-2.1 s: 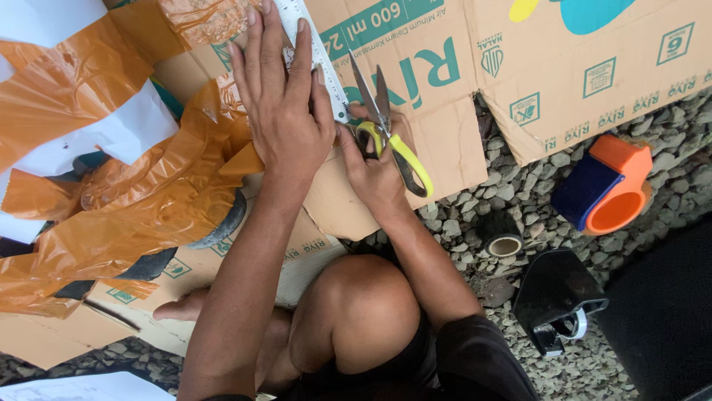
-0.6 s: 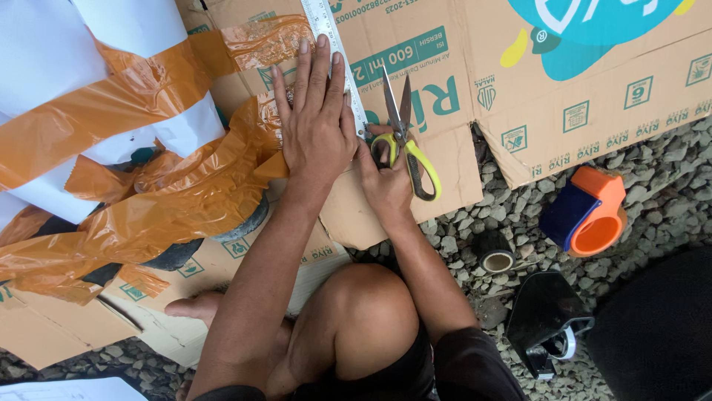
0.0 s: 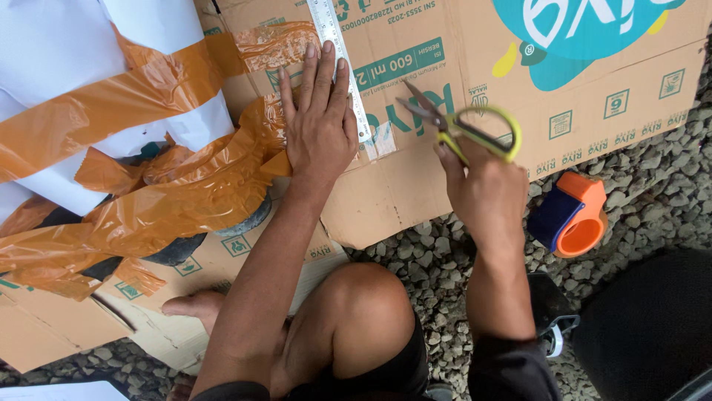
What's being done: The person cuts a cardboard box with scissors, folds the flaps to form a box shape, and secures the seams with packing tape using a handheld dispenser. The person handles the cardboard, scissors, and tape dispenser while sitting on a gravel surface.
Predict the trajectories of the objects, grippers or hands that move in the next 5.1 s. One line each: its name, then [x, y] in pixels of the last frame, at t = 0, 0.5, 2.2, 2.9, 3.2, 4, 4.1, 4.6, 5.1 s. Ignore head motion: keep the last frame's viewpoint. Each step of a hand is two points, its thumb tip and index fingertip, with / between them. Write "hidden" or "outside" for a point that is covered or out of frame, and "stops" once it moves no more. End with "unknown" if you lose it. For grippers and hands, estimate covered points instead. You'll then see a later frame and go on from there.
yellow-handled scissors: [454, 127] [423, 62] hidden outside [382, 57] [389, 62] [384, 61] [416, 180] [446, 312]
metal ruler: [335, 47] [335, 42] [329, 21] [340, 29] [337, 28] [333, 10] [332, 16] [339, 27] [339, 23]
left hand: [348, 100]/[344, 61] [346, 99]/[345, 63] [352, 100]/[349, 65] [353, 97]/[352, 58] [350, 96]/[351, 57] [351, 96]/[348, 56] [350, 98]/[349, 59] [353, 92]/[351, 54] [362, 85]/[322, 28]
right hand: [443, 149]/[456, 138] [417, 93]/[435, 86] unknown

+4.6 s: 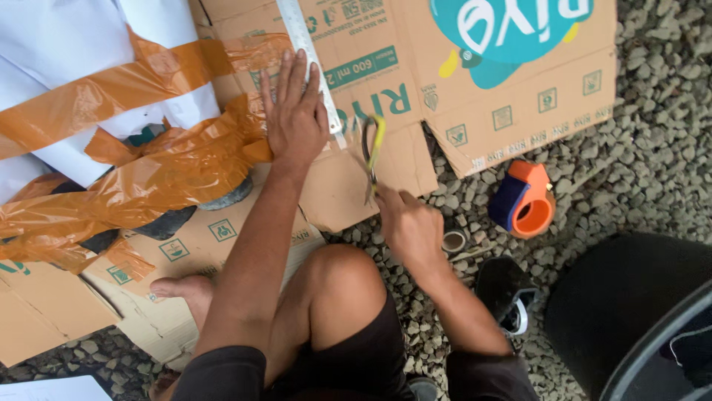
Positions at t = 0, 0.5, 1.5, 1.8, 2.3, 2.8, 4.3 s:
yellow-handled scissors: [372, 165] [423, 308] [424, 337] stops
metal ruler: [301, 42] [300, 38] [296, 36] [296, 37] [304, 34] [505, 149] [487, 280]
flattened Riyo cardboard box: [373, 84] [373, 84] [379, 100] [378, 98] [378, 89] [350, 116] [311, 121]
left hand: [318, 98]/[314, 67] [326, 93]/[288, 44] [317, 98]/[298, 83] [324, 94]/[293, 78] [326, 89]/[314, 98] [450, 242]/[451, 235] [242, 338]/[241, 322]
right hand: [382, 202]/[382, 188] [425, 318]/[431, 316] [397, 163]/[427, 156] [397, 175]/[419, 168] [399, 171]/[414, 159] [383, 200]/[399, 166] [473, 166]/[474, 136]

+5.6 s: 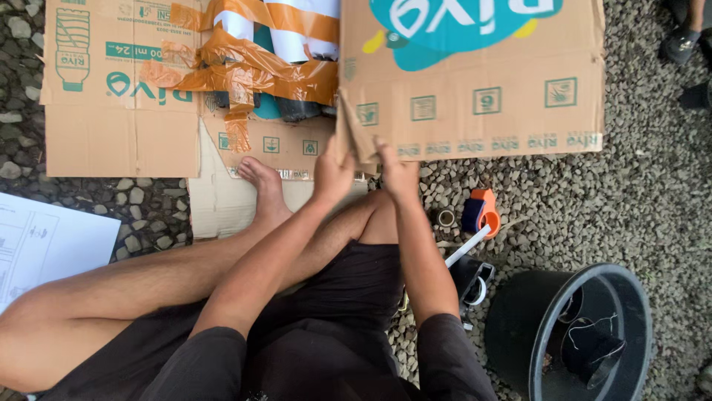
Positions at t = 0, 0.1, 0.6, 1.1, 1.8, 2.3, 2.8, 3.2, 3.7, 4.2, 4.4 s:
flattened Riyo cardboard box: [373, 78] [365, 75] [341, 73] [345, 74] [357, 47] [357, 68] [366, 62] [363, 55] [362, 60] [227, 30] [230, 29]
left hand: [350, 151]/[346, 135] [338, 151]/[334, 133] [319, 154]/[313, 137] [198, 132]/[162, 121] [72, 120]/[21, 127] [129, 126]/[108, 106] [166, 49]/[179, 45] [220, 41]/[197, 12] [260, 72]/[197, 16] [235, 75]/[179, 39] [221, 79]/[174, 49]
right hand: [381, 141]/[383, 135] [365, 141]/[367, 136] [323, 139]/[324, 133] [326, 136]/[333, 127] [340, 131]/[344, 127] [344, 132]/[347, 128] [348, 135]/[351, 130] [352, 140]/[353, 135] [345, 141]/[345, 141] [280, 140]/[271, 115] [268, 162]/[265, 130]

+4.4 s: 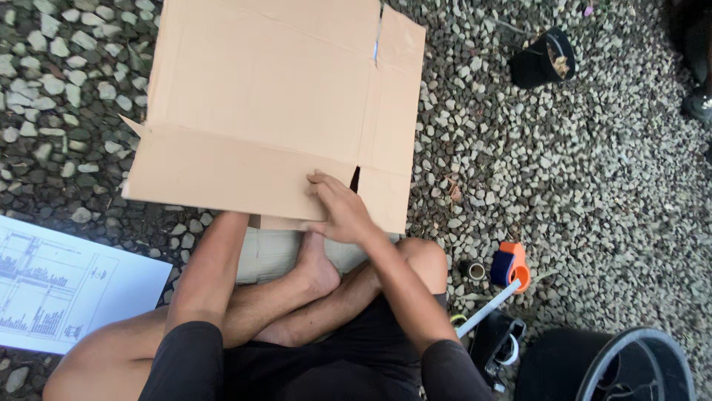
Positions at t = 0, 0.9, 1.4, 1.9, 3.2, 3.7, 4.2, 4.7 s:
flattened Riyo cardboard box: [289, 106] [280, 127] [279, 128] [274, 133] [271, 139] [270, 148] [265, 147] [264, 136]
left hand: [276, 146]/[235, 117] [242, 155]/[233, 132] [87, 139]/[156, 120] unknown
right hand: [313, 224]/[314, 195] [361, 140]/[412, 113] [359, 140]/[411, 113] [360, 140]/[410, 113] [373, 147]/[406, 121] [374, 146]/[409, 121] [373, 146]/[402, 117] [374, 145]/[398, 123]

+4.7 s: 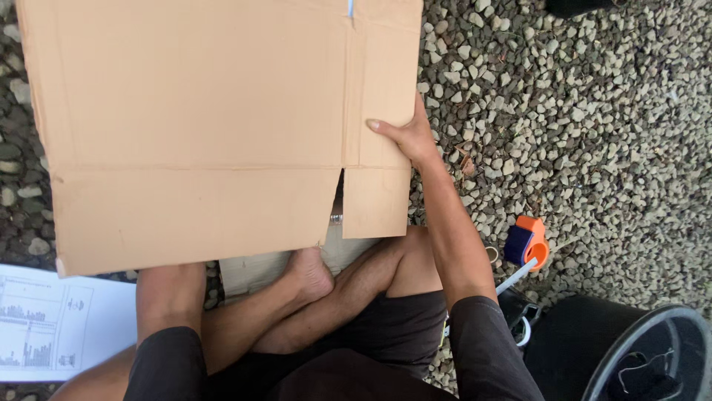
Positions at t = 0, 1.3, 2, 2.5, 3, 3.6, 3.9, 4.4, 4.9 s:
flattened Riyo cardboard box: [234, 123] [266, 113] [264, 108] [276, 101] [265, 104] stops
right hand: [370, 122]/[399, 87] [387, 104]/[443, 59] [390, 97]/[443, 59] [347, 85]/[367, 34] [293, 92]/[301, 32] [292, 97]/[297, 37] [290, 101]/[296, 41] [283, 107]/[291, 48] [283, 107]/[289, 47]

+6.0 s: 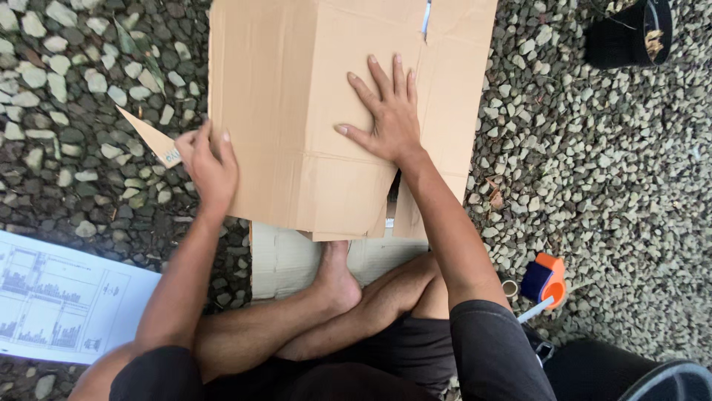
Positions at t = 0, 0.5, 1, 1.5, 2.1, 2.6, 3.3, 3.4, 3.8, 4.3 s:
flattened Riyo cardboard box: [339, 117] [336, 110] [335, 109] [328, 107] [328, 99] [327, 96] [336, 103] [337, 103] [342, 121] [371, 124]
left hand: [225, 139]/[206, 125] [258, 188]/[241, 200] [271, 194]/[282, 177] [243, 218]/[263, 185] [282, 134]/[290, 121] [282, 116]/[291, 102] [278, 80]/[282, 64] [279, 80]/[282, 64] [282, 90]/[284, 72] [323, 126]/[324, 109]
right hand: [337, 130]/[351, 75] [338, 127]/[351, 72] [338, 129]/[352, 74] [342, 124]/[355, 72] [343, 125]/[355, 71] [348, 126]/[361, 70] [337, 138]/[358, 68] [338, 140]/[363, 67] [341, 147]/[377, 64] [379, 152]/[432, 66]

